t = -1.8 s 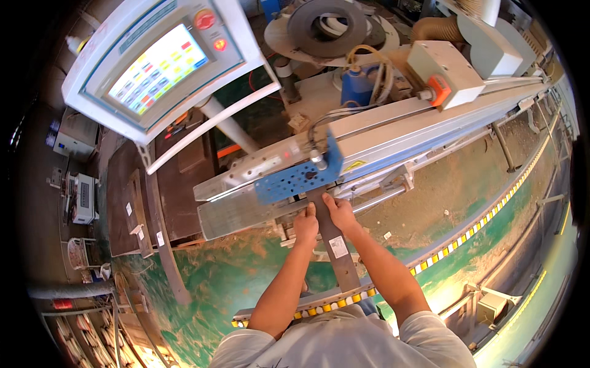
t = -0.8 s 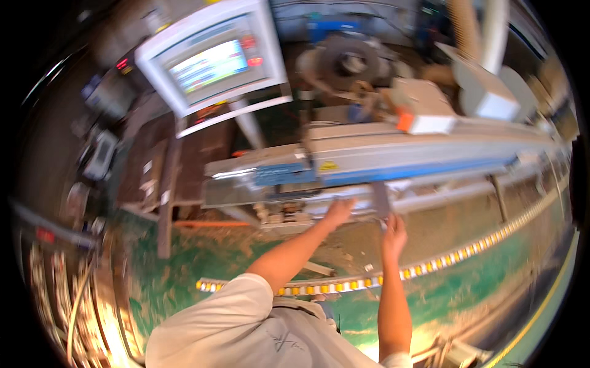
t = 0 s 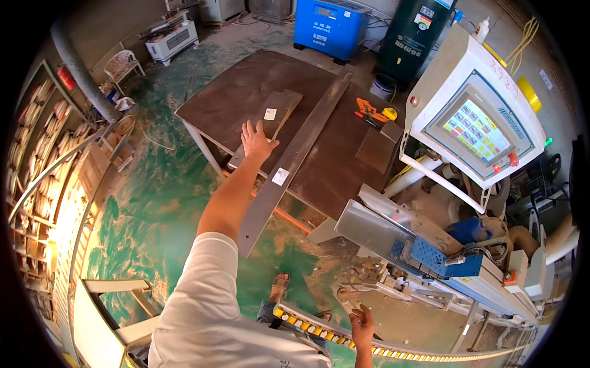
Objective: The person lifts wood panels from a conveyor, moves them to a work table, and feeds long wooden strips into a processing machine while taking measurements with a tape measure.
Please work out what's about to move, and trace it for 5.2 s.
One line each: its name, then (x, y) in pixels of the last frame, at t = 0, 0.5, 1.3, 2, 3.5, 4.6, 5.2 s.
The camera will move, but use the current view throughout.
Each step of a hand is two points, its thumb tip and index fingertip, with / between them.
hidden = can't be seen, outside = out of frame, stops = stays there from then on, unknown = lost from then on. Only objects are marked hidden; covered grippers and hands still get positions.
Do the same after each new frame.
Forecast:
short brown wood panel with label: (273, 113) (261, 118) (375, 255) (394, 260) (459, 304) hidden hidden
short brown wood panel with label: hidden hidden (265, 111) (265, 111) (265, 111) (306, 181) (374, 262)
left hand: (273, 142)/(258, 121) (267, 151)/(252, 129) (364, 255)/(359, 256) (379, 253)/(369, 258) (400, 283)/(391, 287) (294, 227)/(283, 198) (364, 262)/(359, 269)
right hand: (354, 314)/(355, 310) (324, 287)/(326, 284) (383, 265)/(379, 260) (397, 264)/(384, 266) (407, 326)/(402, 329) (325, 244)/(319, 242) (384, 264)/(377, 265)

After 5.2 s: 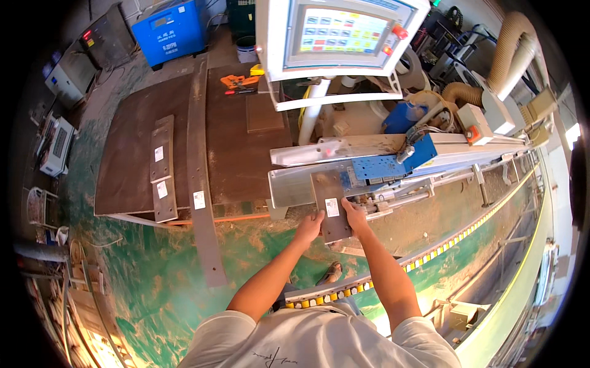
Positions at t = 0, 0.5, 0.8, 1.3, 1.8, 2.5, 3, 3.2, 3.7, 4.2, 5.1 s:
short brown wood panel with label: (331, 206) (338, 192) (350, 190) (396, 189) (420, 185) (450, 181) (450, 181) hidden hidden hidden hidden
short brown wood panel with label: (160, 154) (160, 154) (160, 154) (160, 154) (160, 154) (160, 154) (153, 154) (156, 160) (295, 203) (338, 191) (388, 190)
left hand: (323, 212)/(326, 219) (326, 198)/(324, 205) (333, 196)/(331, 205) (370, 187)/(363, 192) (392, 174)/(385, 182) (193, 194)/(186, 193) (168, 172)/(147, 165) (158, 174)/(170, 175) (306, 238)/(278, 220) (329, 199)/(331, 206) (370, 188)/(366, 194)
right hand: (343, 199)/(339, 203) (348, 192)/(342, 201) (355, 190)/(349, 201) (389, 181)/(383, 191) (419, 171)/(415, 175) (364, 251)/(362, 248) (318, 263)/(316, 258) (300, 255)/(299, 252) (311, 218)/(310, 214) (352, 193)/(346, 197) (391, 181)/(384, 191)

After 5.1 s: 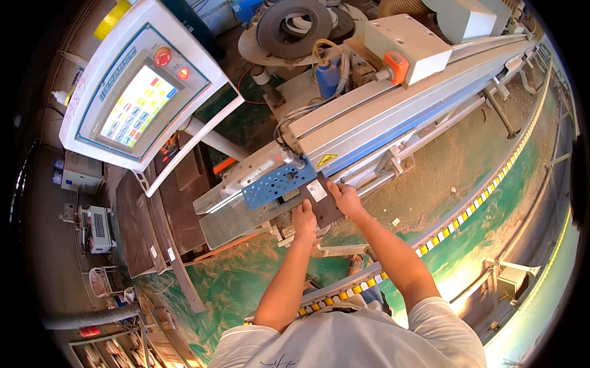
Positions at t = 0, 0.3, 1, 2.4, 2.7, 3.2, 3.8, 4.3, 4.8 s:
short brown wood panel with label: (321, 199) (335, 194) (393, 163) hidden hidden hidden hidden hidden hidden
medium-length brown wood panel with label: (150, 241) (150, 241) (150, 241) (152, 262) (218, 262) (257, 259) (292, 248) (365, 216) (439, 227)
left hand: (306, 199)/(310, 203) (318, 190)/(323, 196) (344, 194)/(348, 204) (205, 293)/(204, 280) (247, 289)/(256, 278) (266, 221)/(277, 226) (284, 208)/(288, 211) (325, 185)/(330, 192) (348, 167)/(348, 180)
right hand: (329, 182)/(333, 192) (343, 173)/(344, 184) (402, 205)/(400, 206) (193, 242)/(205, 239) (240, 232)/(256, 232) (290, 225)/(303, 226) (311, 208)/(317, 214) (356, 184)/(358, 192) (435, 194)/(434, 188)

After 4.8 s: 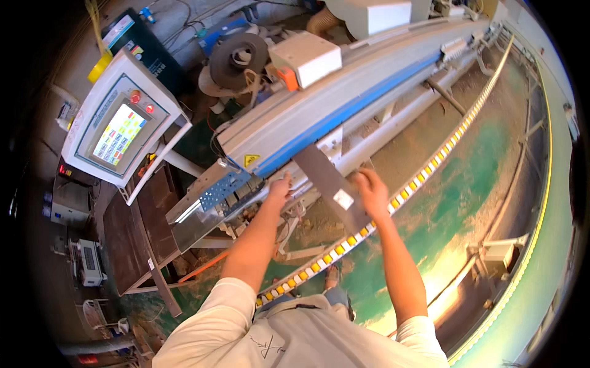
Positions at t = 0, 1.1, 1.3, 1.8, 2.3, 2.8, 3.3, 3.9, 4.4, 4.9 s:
long brown wood strip with label: (147, 250) (156, 256) (176, 259) (239, 282) (281, 282) (297, 263) (290, 259) (299, 254) (334, 242) (336, 195)
left hand: (289, 170)/(292, 182) (190, 299)/(195, 296) (239, 332)/(244, 329) (167, 257)/(181, 255) (226, 221)/(235, 223) (234, 211)/(244, 218) (234, 215)/(241, 220) (249, 205)/(256, 212) (276, 184)/(283, 191) (292, 156)/(297, 163)
right hand: (360, 176)/(362, 171) (191, 277)/(197, 273) (186, 261)/(199, 255) (300, 342)/(313, 350) (331, 347)/(337, 352) (332, 306)/(337, 312) (248, 217)/(257, 219) (264, 204)/(273, 212) (293, 181)/(299, 191) (322, 153)/(327, 155)

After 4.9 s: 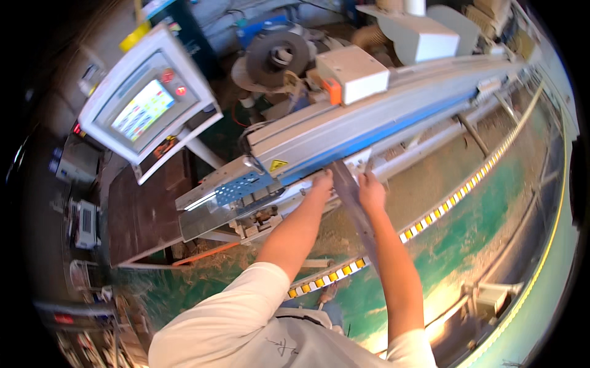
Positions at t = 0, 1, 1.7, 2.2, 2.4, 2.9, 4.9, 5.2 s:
left hand: (330, 168)/(332, 177) (228, 283)/(227, 283) (227, 300)/(225, 300) (225, 327)/(230, 322) (227, 326)/(235, 321) (231, 329)/(230, 322) (227, 334)/(228, 329) (228, 334)/(229, 329)
right hand: (361, 175)/(365, 177) (296, 334)/(305, 329) outside outside outside outside outside outside

